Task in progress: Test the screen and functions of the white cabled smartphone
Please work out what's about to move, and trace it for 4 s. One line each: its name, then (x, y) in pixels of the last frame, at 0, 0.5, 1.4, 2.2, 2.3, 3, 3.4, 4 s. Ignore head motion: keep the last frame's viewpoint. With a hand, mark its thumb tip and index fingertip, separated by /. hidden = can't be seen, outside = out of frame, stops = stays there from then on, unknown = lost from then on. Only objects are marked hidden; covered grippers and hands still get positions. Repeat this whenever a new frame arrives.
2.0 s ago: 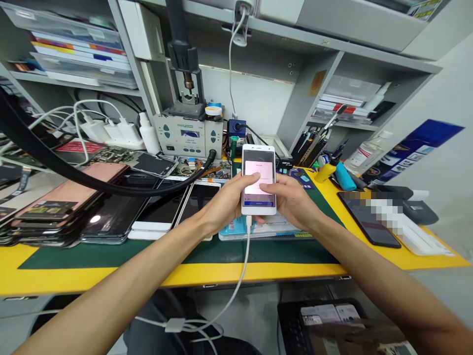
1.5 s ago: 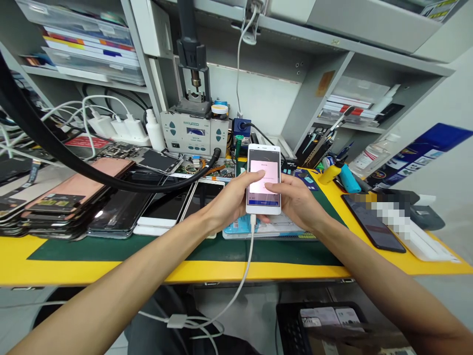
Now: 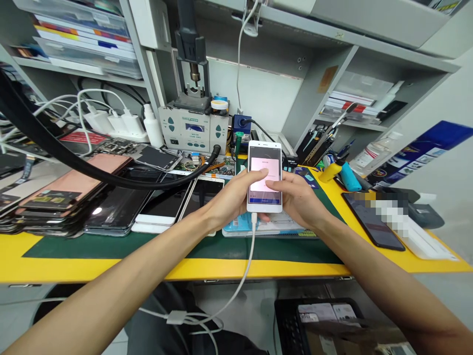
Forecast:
left hand: (270, 170)/(281, 175) (266, 169)/(283, 176) (261, 167)/(279, 173) (259, 162)/(276, 161) (259, 164)/(277, 163) (256, 171)/(272, 163) (257, 187)/(268, 164) (258, 167)/(270, 165)
right hand: (266, 182)/(261, 181) (265, 184)/(262, 181) (266, 187)/(258, 178) (282, 180)/(271, 177) (279, 181)/(267, 177) (282, 168)/(263, 176) (284, 165)/(261, 174) (284, 165)/(260, 170)

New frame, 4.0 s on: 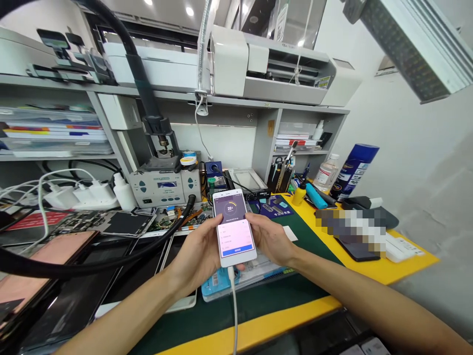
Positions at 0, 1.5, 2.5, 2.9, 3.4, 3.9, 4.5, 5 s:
left hand: (225, 217)/(238, 210) (222, 237)/(235, 211) (232, 231)/(238, 213) (234, 233)/(240, 218) (225, 227)/(241, 215) (228, 233)/(240, 215) (223, 231)/(239, 214) (231, 232)/(238, 215)

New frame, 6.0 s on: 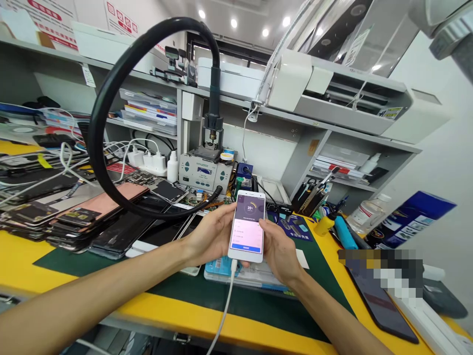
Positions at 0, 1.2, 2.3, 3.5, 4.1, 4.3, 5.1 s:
left hand: (238, 203)/(262, 214) (243, 227)/(257, 218) (241, 206)/(261, 213) stops
right hand: (261, 217)/(246, 218) (260, 217)/(244, 216) (250, 224)/(243, 223) (251, 225)/(243, 221) (249, 225)/(242, 222) (247, 226)/(243, 224) (251, 224)/(243, 221)

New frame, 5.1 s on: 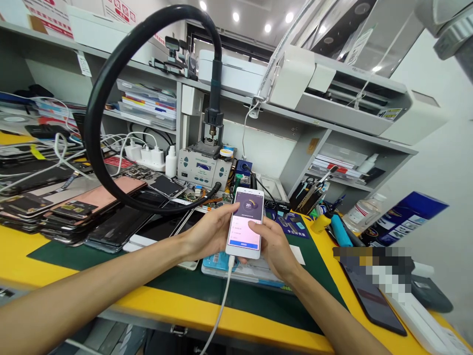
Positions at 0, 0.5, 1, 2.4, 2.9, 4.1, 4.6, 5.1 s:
left hand: (241, 204)/(261, 212) (241, 203)/(261, 211) (240, 204)/(260, 214) (242, 206)/(261, 220) (244, 205)/(254, 219) outside unknown
right hand: (250, 221)/(242, 218) (250, 221)/(242, 218) (248, 222)/(242, 219) (252, 220)/(242, 218) (267, 209)/(243, 209) (252, 225)/(242, 214) (260, 215)/(244, 212) (260, 216)/(245, 212)

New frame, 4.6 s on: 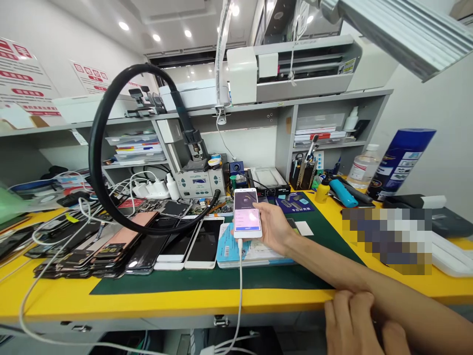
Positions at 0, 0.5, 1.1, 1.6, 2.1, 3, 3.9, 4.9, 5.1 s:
white smartphone with charging cable: (247, 213) (248, 212) (248, 212) (250, 212) (247, 214) (244, 218) (239, 216) stops

